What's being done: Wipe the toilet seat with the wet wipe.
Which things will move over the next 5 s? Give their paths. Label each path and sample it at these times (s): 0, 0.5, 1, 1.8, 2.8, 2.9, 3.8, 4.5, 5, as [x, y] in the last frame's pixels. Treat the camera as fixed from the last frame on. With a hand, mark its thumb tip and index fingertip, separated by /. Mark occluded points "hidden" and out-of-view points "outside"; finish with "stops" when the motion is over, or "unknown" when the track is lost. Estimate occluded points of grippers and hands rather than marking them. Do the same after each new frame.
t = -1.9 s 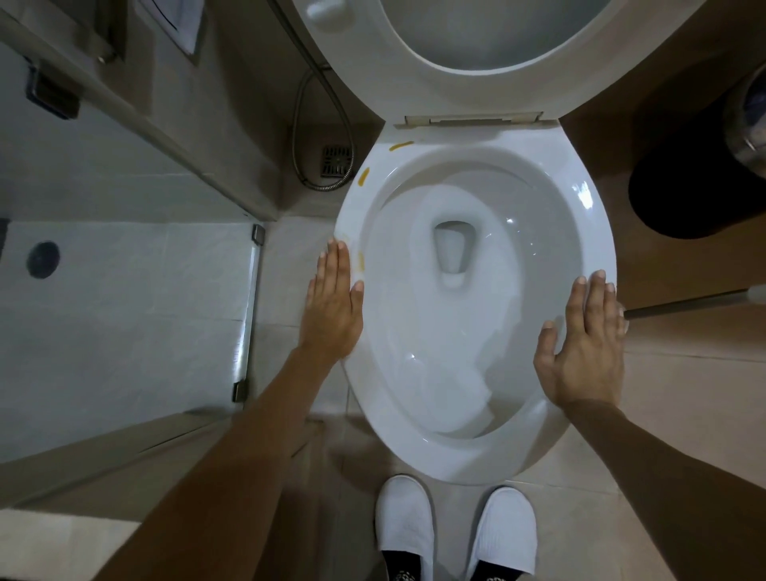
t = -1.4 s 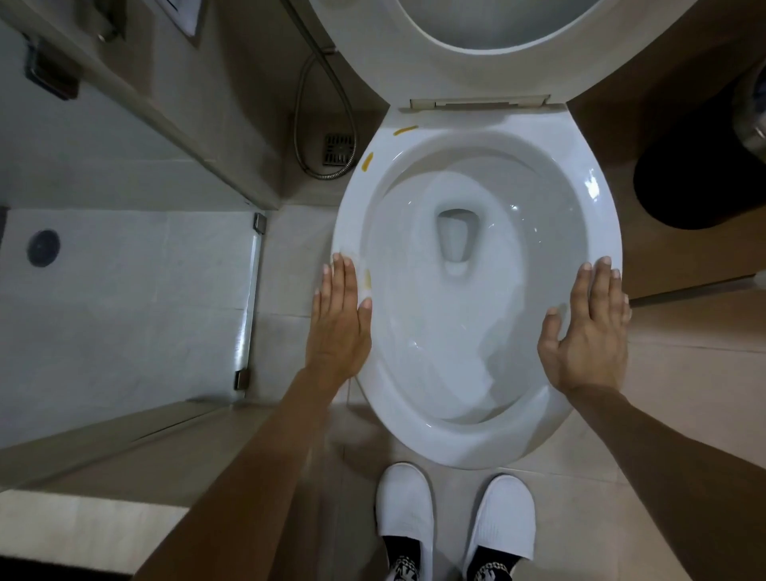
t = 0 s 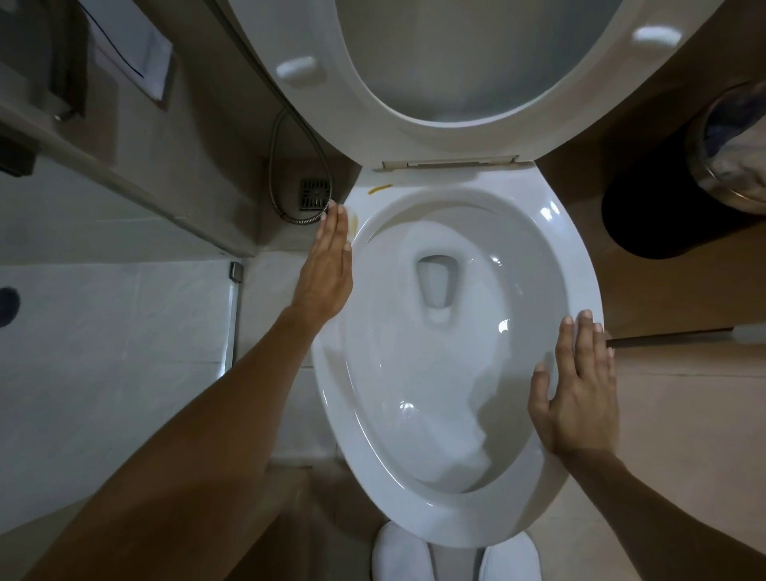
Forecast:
stained white wet wipe: [346, 228] [337, 246] [350, 212] [368, 203] [340, 274] [332, 281] [345, 253] [340, 270] [358, 223]
left hand: [345, 240]/[339, 206] [349, 270]/[348, 233] [369, 226]/[371, 190] [386, 222]/[396, 188] [348, 307]/[360, 280] [347, 328]/[355, 308] [352, 303]/[364, 283] [349, 323]/[343, 305] [373, 279]/[374, 249]

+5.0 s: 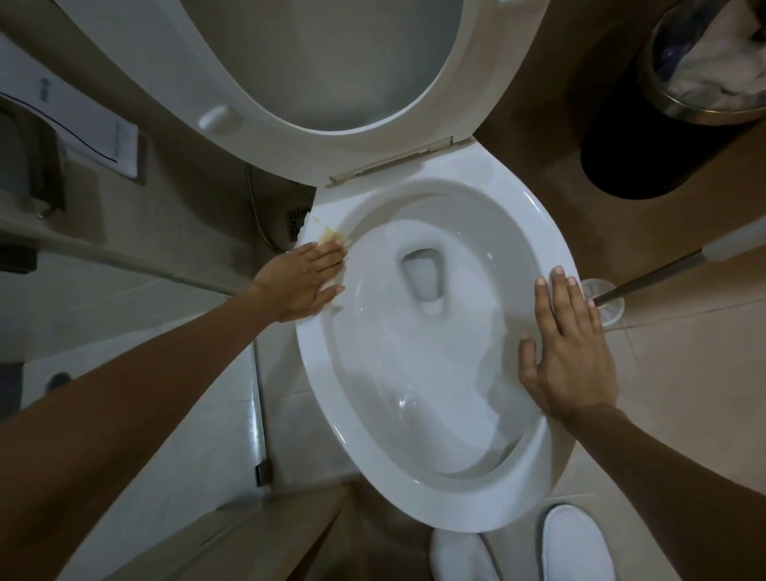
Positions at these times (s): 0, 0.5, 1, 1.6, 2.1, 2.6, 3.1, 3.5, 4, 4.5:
stained white wet wipe: [321, 238] [353, 203] [365, 188] [327, 228] [313, 287] [319, 330] [326, 370] [367, 434] [445, 481] [386, 459]
left hand: [343, 287]/[346, 259] [354, 242]/[381, 215] [360, 223]/[395, 197] [336, 269]/[353, 236] [327, 327]/[337, 307] [345, 362]/[347, 345] [356, 408]/[358, 389] [393, 470]/[396, 452] [480, 506]/[482, 463] [402, 495]/[412, 447]

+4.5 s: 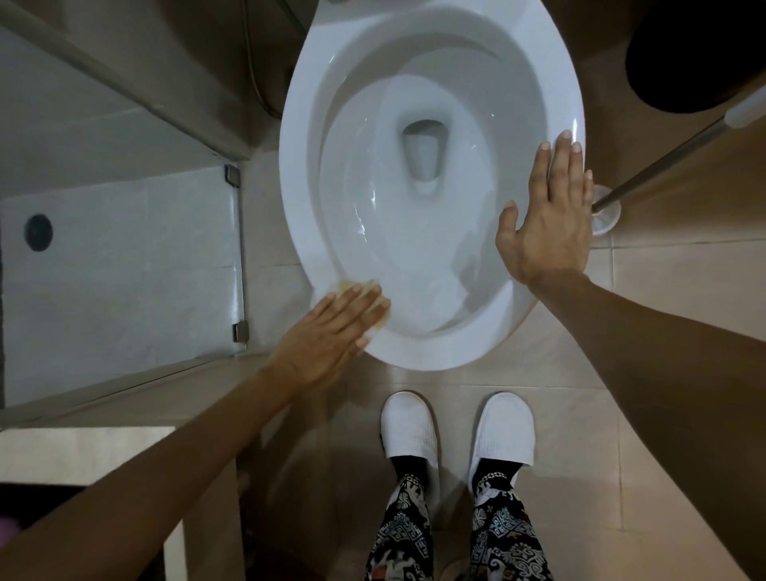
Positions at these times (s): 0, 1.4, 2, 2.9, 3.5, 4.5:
stained white wet wipe: [353, 303] [310, 132] [306, 148] outside hidden hidden
left hand: [363, 334]/[380, 297] [315, 149]/[302, 105] [303, 171]/[290, 128] outside unknown
right hand: [514, 201]/[553, 142] [516, 204]/[553, 145] [515, 207]/[550, 147] outside unknown

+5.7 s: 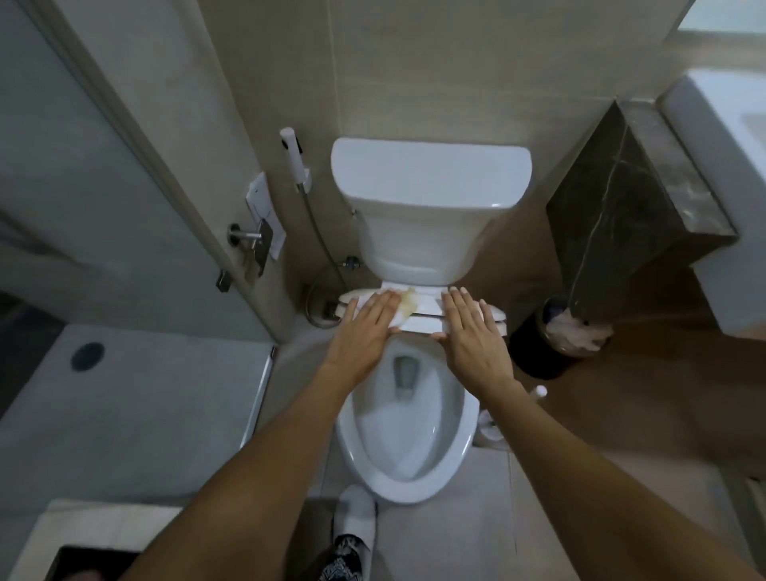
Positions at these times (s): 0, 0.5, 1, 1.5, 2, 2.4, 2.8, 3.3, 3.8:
stained white wet wipe: [399, 307] [385, 415] [376, 457] [379, 467] [382, 472] [386, 463] [369, 432] [211, 543] outside
white toilet seat and lid: [423, 311] [415, 370] [410, 391] stops
left hand: [393, 324]/[394, 300] [384, 432]/[387, 399] [377, 472]/[385, 453] [367, 478]/[390, 466] [368, 489]/[389, 463] [377, 461]/[379, 431] [357, 443]/[354, 409] [200, 564]/[201, 530] outside
right hand: [435, 323]/[451, 310] [416, 443]/[433, 400] [407, 490]/[417, 456] [409, 491]/[415, 469] [416, 499]/[416, 467] [433, 480]/[443, 450] [418, 443]/[430, 405] [287, 480]/[295, 433] [192, 579]/[194, 531]

